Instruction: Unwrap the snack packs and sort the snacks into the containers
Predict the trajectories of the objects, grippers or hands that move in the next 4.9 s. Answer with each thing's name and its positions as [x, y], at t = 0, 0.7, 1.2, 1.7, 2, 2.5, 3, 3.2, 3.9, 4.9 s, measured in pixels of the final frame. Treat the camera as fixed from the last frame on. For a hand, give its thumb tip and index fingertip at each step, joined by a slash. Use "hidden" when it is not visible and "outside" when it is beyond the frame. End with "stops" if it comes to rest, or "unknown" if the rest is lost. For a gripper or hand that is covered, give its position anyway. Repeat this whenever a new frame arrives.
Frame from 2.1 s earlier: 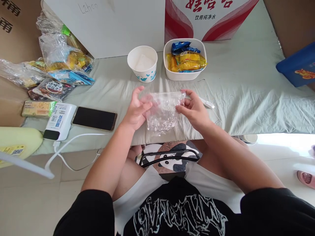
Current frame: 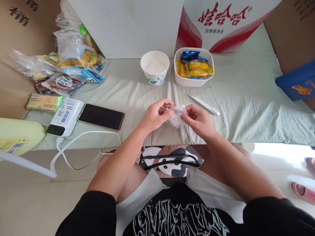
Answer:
yellow and blue snack packets: [70, 47] [70, 47] [70, 47] [124, 47] [164, 96] [174, 100] [161, 96] [166, 97] [156, 89] [174, 107]
clear plastic wrap: [69, 43] [69, 43] [69, 43] [127, 42] [166, 95] [175, 102] [161, 98] [167, 99] [156, 89] [167, 106]
white utility knife: [204, 105] [204, 105] [204, 105] [204, 105] [204, 105] [204, 105] [199, 102] [197, 99] [190, 105] [200, 105]
left hand: [175, 112]/[173, 108] [154, 106]/[153, 109] [145, 110]/[139, 115] [149, 108]/[147, 106] [162, 107]/[161, 98] [172, 101]/[165, 92] [162, 102]/[155, 91] [169, 107]/[160, 88] [157, 93]/[143, 83] [152, 103]/[149, 94]
right hand: [179, 116]/[183, 115] [155, 81]/[151, 77] [92, 77]/[75, 63] [124, 76]/[117, 62] [165, 125]/[161, 107] [175, 107]/[185, 102] [201, 105]/[203, 101] [195, 104]/[194, 104] [190, 108]/[188, 110] [195, 108]/[190, 104]

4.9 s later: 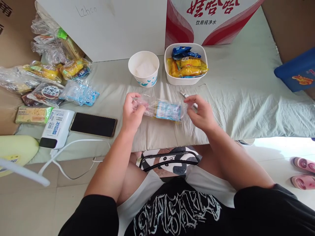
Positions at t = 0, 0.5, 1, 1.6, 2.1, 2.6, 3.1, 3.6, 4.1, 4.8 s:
yellow and blue snack packets: [167, 110] [167, 108] [169, 110] [165, 109] [181, 106] [186, 50] [173, 64] [177, 63] stops
clear plastic wrap: [160, 108] [160, 108] [165, 122] [160, 127] [160, 124] [161, 122] [149, 115] [143, 106] [157, 118] [169, 110]
left hand: [144, 107]/[140, 98] [149, 114]/[151, 112] [153, 134]/[153, 135] [151, 106]/[153, 111] [138, 103]/[141, 109] [139, 103]/[141, 112] [142, 108]/[140, 117] [148, 113]/[141, 119] [133, 102]/[134, 103] [148, 119]/[151, 121]
right hand: [189, 109]/[183, 106] [179, 122]/[177, 117] [193, 130]/[179, 132] [170, 118]/[164, 105] [185, 113]/[181, 103] [188, 43]/[190, 48] [173, 64]/[172, 61] [161, 81]/[151, 70] [179, 124]/[176, 124] [185, 118]/[190, 116]

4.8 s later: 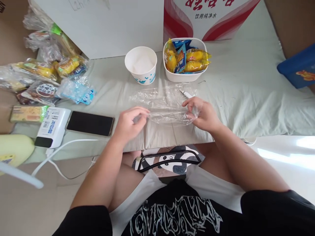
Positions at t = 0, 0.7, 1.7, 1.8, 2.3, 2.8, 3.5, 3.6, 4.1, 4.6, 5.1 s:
clear plastic wrap: [166, 108] [164, 108] [165, 115] [166, 115] [161, 116] [162, 116] [164, 115] [164, 114] [165, 124] [167, 127] [166, 122]
left hand: [145, 117]/[148, 119] [141, 111]/[136, 103] [141, 105]/[137, 102] [140, 105]/[136, 101] [138, 102]/[133, 99] [137, 101]/[132, 99] [138, 105]/[138, 101] [138, 104]/[140, 102] [146, 109]/[144, 93] [155, 110]/[149, 93] [164, 109]/[160, 108]
right hand: [184, 115]/[189, 114] [189, 101]/[197, 97] [172, 154]/[158, 140] [172, 143]/[158, 137] [187, 115]/[183, 118] [187, 111]/[190, 117] [191, 105]/[192, 102] [192, 105]/[190, 101] [187, 124]/[176, 110] [175, 119]/[171, 118] [172, 108]/[174, 106]

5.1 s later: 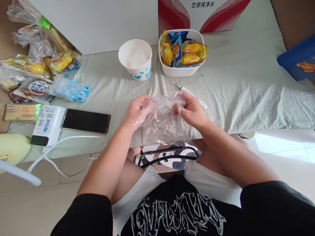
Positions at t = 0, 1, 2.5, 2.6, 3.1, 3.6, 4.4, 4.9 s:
clear plastic wrap: [162, 118] [163, 108] [174, 103] [174, 101] [144, 52] hidden hidden hidden
light blue snack packet: [72, 89] [72, 89] [72, 89] [72, 89] [72, 89] [72, 89] [75, 97] [115, 95]
clear plastic wrap: [69, 87] [69, 87] [69, 87] [69, 87] [69, 87] [69, 87] [74, 97] [115, 95]
left hand: [159, 104]/[156, 103] [154, 108]/[153, 103] [179, 109]/[177, 102] [173, 101]/[176, 101] [139, 92]/[138, 94] [136, 101]/[139, 105] [135, 106]/[143, 109] [151, 118]/[154, 116]
right hand: [168, 103]/[170, 101] [170, 104]/[171, 98] [175, 109]/[176, 109] [176, 106]/[182, 99] [150, 65]/[155, 64] unknown

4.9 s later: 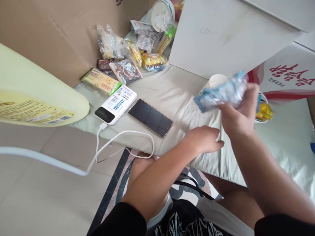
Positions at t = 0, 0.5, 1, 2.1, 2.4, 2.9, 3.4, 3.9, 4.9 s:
light blue snack packet: [189, 106] [244, 130] [241, 122] [222, 102] [233, 136] [228, 133] [232, 136] [227, 138] [247, 151]
clear plastic wrap: [189, 106] [246, 131] [239, 124] [220, 101] [233, 137] [232, 136] [231, 136] [223, 150] [216, 145]
white utility knife: hidden hidden hidden [242, 134] [243, 132] [251, 134] stops
left hand: [223, 144]/[216, 141] [248, 135]/[234, 128] [254, 128]/[231, 114] [233, 109]/[214, 95] [237, 129]/[221, 117] [210, 116]/[211, 108] [211, 128]/[214, 126] [221, 143]/[218, 133] [217, 119]/[212, 122]

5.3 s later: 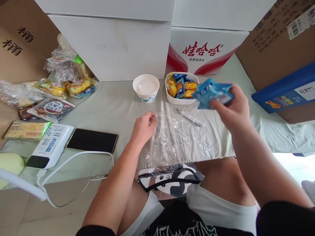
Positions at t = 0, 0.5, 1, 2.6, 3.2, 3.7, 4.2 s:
light blue snack packet: [213, 94] [194, 69] [195, 84] [192, 76] stops
clear plastic wrap: [177, 136] [176, 133] [155, 123] [160, 124] [164, 129] [169, 121] [169, 121]
left hand: [155, 118]/[156, 120] [157, 116]/[158, 121] [157, 120]/[157, 124] [170, 129]/[167, 133] [132, 108]/[130, 106] [166, 132]/[167, 137] [142, 119]/[143, 120]
right hand: [209, 101]/[213, 88] [189, 67]/[194, 57] [178, 78]/[190, 74] [178, 123]/[162, 103] [193, 129]/[191, 130] [190, 128]/[192, 128] [192, 121]/[197, 122]

